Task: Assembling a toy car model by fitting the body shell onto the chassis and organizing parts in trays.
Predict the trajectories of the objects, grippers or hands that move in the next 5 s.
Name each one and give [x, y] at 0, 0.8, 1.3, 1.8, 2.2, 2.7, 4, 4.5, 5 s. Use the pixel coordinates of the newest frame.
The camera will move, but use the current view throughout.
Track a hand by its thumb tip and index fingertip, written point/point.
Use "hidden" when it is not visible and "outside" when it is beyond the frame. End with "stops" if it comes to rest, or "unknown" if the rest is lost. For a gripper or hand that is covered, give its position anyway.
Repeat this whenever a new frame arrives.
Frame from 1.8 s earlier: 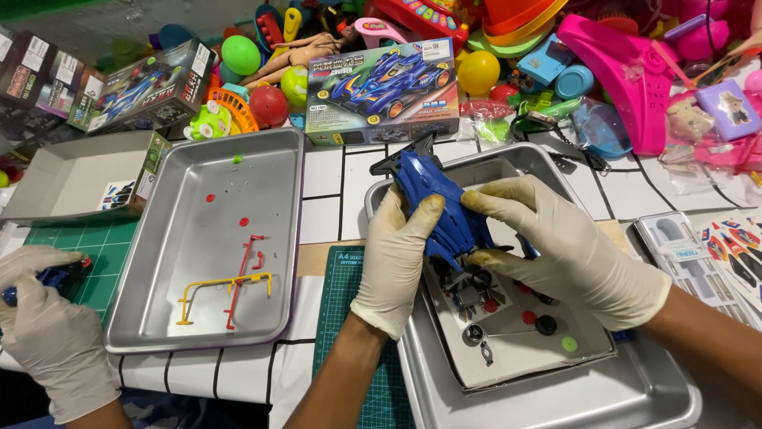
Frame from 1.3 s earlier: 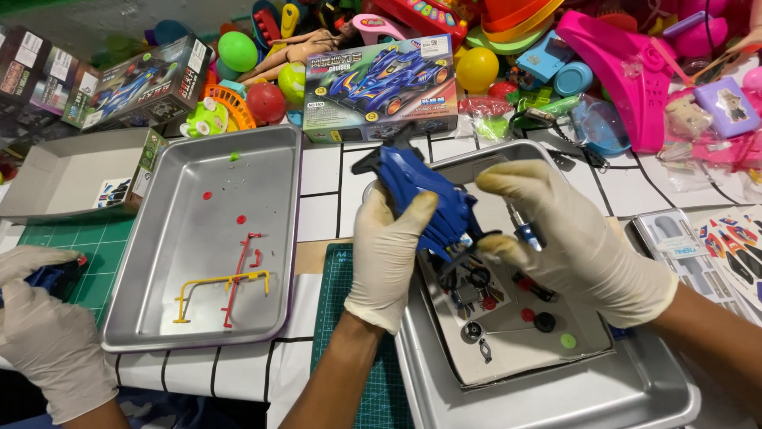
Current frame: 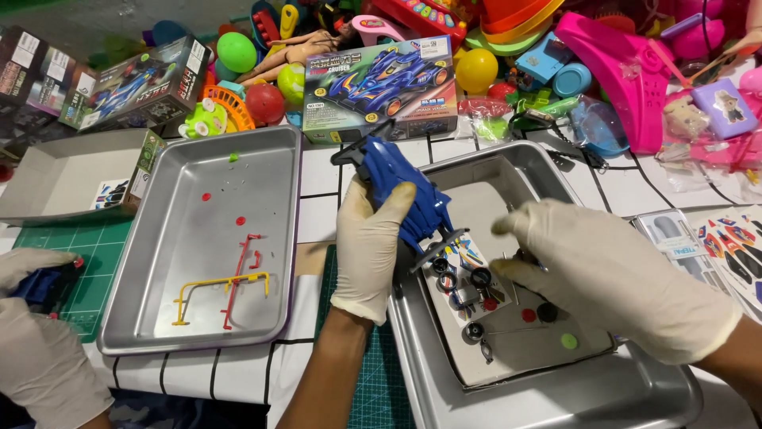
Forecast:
blue car body shell: [405, 191] [490, 196] [496, 179] stops
black car chassis: [401, 200] [390, 199] [393, 196] [396, 211] [394, 225] stops
small silver motor with blue cap: [466, 294] [466, 294] [466, 294] [466, 294] [466, 294] hidden [476, 226] [478, 230] [478, 244]
left hand: [409, 187]/[397, 164] [349, 177]/[400, 162] [395, 190]/[389, 152] [394, 191]/[376, 168] [389, 199]/[366, 204] [380, 186]/[360, 193] [482, 236]/[494, 222] [480, 243]/[496, 237] [490, 254]/[495, 253]
right hand: [495, 267]/[501, 231] [524, 235]/[529, 198] [487, 278]/[485, 265] [500, 264]/[495, 264] [490, 281]/[470, 272] [484, 281]/[468, 280] [506, 241]/[512, 218] [505, 250]/[511, 234] [493, 286]/[497, 258]

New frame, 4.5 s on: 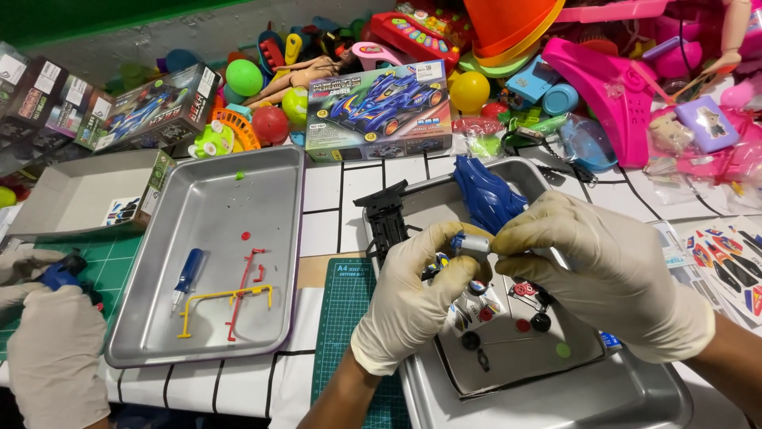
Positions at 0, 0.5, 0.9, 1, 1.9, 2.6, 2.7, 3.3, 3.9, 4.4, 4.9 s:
small silver motor with blue cap: [472, 243] [471, 256] [471, 264] [472, 264] [477, 267] [472, 262] [467, 261] [462, 279] [467, 279] [492, 277] [496, 279]
left hand: [473, 255]/[488, 249] [481, 265]/[488, 265] [487, 278]/[489, 268] [489, 279]/[491, 268] [497, 280]/[498, 268] [489, 272]/[494, 273] [484, 270]/[489, 271] [498, 282]/[494, 278] [500, 292]/[503, 281] [499, 283]/[492, 305] [506, 288]/[504, 305]
right hand: [497, 261]/[502, 246] [487, 296]/[489, 269] [490, 307]/[494, 268] [490, 305]/[494, 269] [492, 300]/[496, 278] [507, 311]/[500, 266] [507, 304]/[491, 266] [494, 336]/[455, 250] [483, 327]/[459, 240] [482, 304]/[470, 243] [488, 303]/[474, 244]

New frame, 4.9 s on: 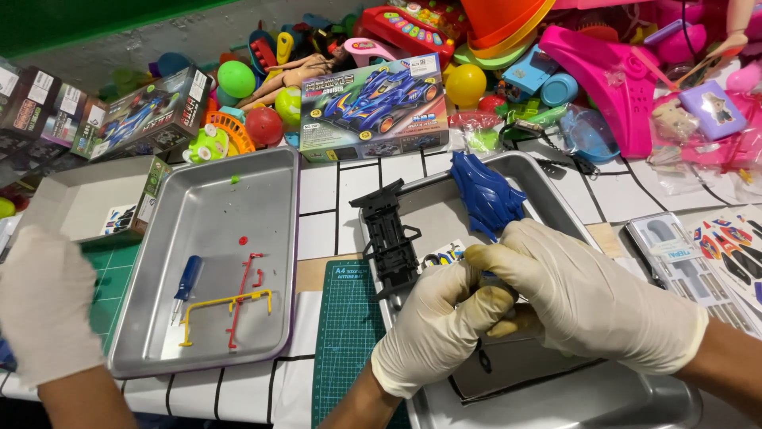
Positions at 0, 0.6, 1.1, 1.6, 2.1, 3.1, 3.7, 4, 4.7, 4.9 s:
small silver motor with blue cap: [494, 281] [480, 270] [503, 235] [495, 240] [490, 247] [408, 207] [414, 211] stops
left hand: [502, 292]/[502, 308] [487, 280]/[484, 301] [367, 203]/[368, 203] [372, 214]/[353, 182] [437, 234]/[433, 200] [407, 214]/[403, 209] [409, 216]/[419, 195] [414, 218]/[423, 197] [412, 223]/[416, 204] [413, 223]/[413, 206]
right hand: [486, 305]/[469, 247] [506, 360]/[459, 226] [499, 253]/[504, 222] [489, 259]/[478, 236] [489, 267]/[479, 240] [491, 263]/[486, 268] [488, 266]/[477, 266] [477, 296]/[476, 282] [496, 276]/[508, 272] [494, 277]/[503, 275]

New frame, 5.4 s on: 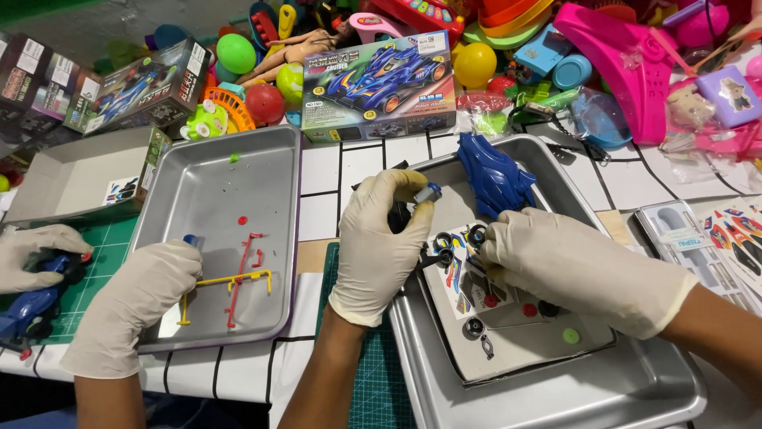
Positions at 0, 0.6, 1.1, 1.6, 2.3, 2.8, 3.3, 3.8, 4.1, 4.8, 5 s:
black car chassis: [400, 219] [400, 219] [400, 225] [398, 230] [454, 189] [501, 273] [472, 224] [482, 225] [483, 226] [481, 233] [481, 234]
small silver motor with blue cap: [426, 194] [463, 239] [495, 277] [495, 277] [495, 277] [495, 277] [495, 277] hidden hidden hidden hidden
left hand: [422, 203]/[424, 185] [505, 282]/[504, 289] [382, 195]/[376, 155] [379, 201]/[375, 163] [415, 196]/[375, 151] [490, 284]/[503, 242] [458, 224]/[460, 201] [473, 227]/[471, 203] [474, 224]/[474, 203] [478, 229]/[481, 209] [478, 228]/[481, 207]
right hand: [492, 272]/[501, 266] [509, 220]/[524, 216] [512, 224]/[506, 213] [508, 229]/[494, 227] [526, 176]/[512, 173] [511, 221]/[512, 207] [544, 167]/[537, 122] [541, 172]/[533, 160] [528, 186]/[520, 165] [503, 202]/[504, 192] [499, 209]/[501, 190]

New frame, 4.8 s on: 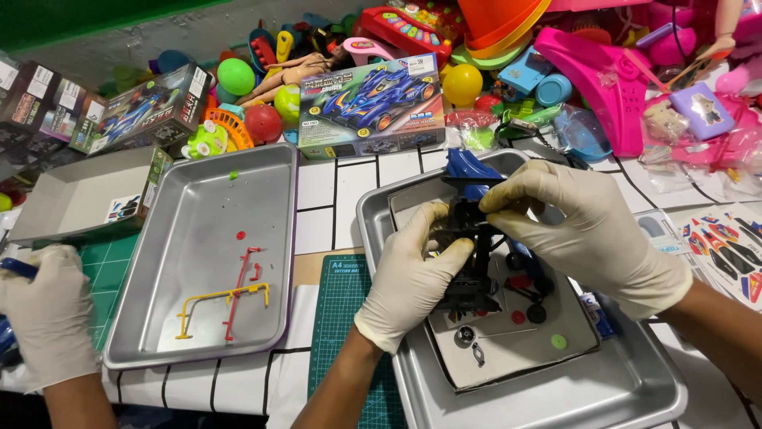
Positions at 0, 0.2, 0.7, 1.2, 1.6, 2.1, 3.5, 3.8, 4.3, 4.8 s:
left hand: [467, 241]/[469, 222] [466, 240]/[469, 219] [465, 238]/[465, 200] [449, 240]/[435, 166] [460, 228]/[471, 223] [453, 235]/[470, 227] [465, 250]/[467, 171] [469, 252]/[468, 174] [468, 245]/[453, 170] [457, 233]/[445, 179]
right hand: [488, 215]/[489, 205] [485, 221]/[486, 203] [494, 210]/[476, 204] [491, 214]/[487, 198] [475, 243]/[476, 222] [470, 249]/[460, 227] [491, 204]/[492, 196] [490, 206]/[491, 201] [481, 211]/[478, 201] [478, 217]/[471, 203]

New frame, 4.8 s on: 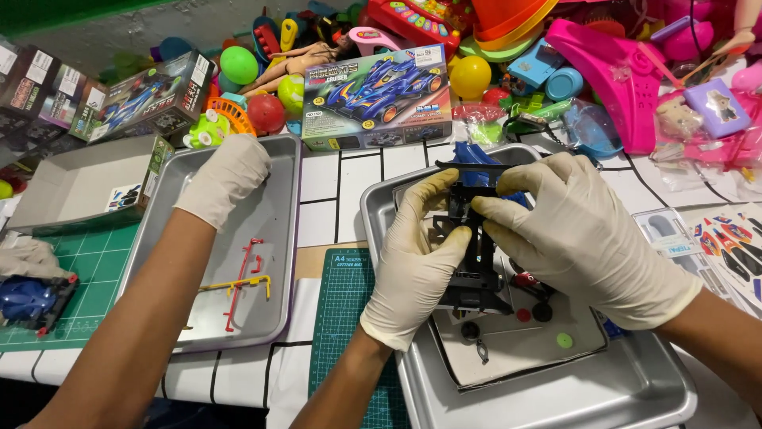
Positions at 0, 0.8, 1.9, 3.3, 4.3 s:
black car chassis: [475, 238] [474, 244] [433, 217] [392, 195] [401, 207]
left hand: [464, 229]/[454, 173] [466, 227]/[454, 180] [422, 206]/[403, 159] [389, 196]/[358, 150] [395, 197]/[371, 153]
right hand: [486, 212]/[480, 198] [476, 235]/[477, 201] [515, 191]/[523, 164] [469, 242]/[468, 233] [487, 265]/[480, 264]

